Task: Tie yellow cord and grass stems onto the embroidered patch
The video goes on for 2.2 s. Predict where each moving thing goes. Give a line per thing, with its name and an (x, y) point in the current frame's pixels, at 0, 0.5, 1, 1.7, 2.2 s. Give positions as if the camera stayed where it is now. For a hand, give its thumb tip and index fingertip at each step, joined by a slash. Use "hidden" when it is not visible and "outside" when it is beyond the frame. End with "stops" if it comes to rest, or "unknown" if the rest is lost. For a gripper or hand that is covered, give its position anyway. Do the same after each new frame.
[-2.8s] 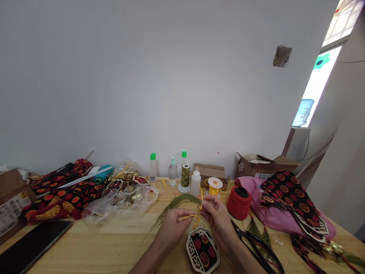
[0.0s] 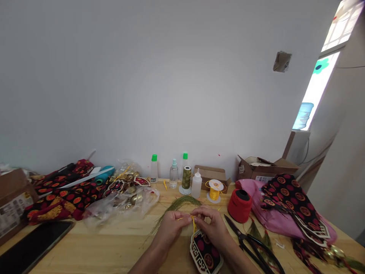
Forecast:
black and red embroidered patch: (206, 253) (206, 254) (203, 250) (201, 249) (199, 244)
left hand: (195, 215)/(193, 223) (195, 214)/(198, 221) (192, 213)/(193, 214) (196, 217)/(198, 222) (195, 215)/(197, 222)
right hand: (195, 218)/(191, 216) (197, 213)/(195, 216) stops

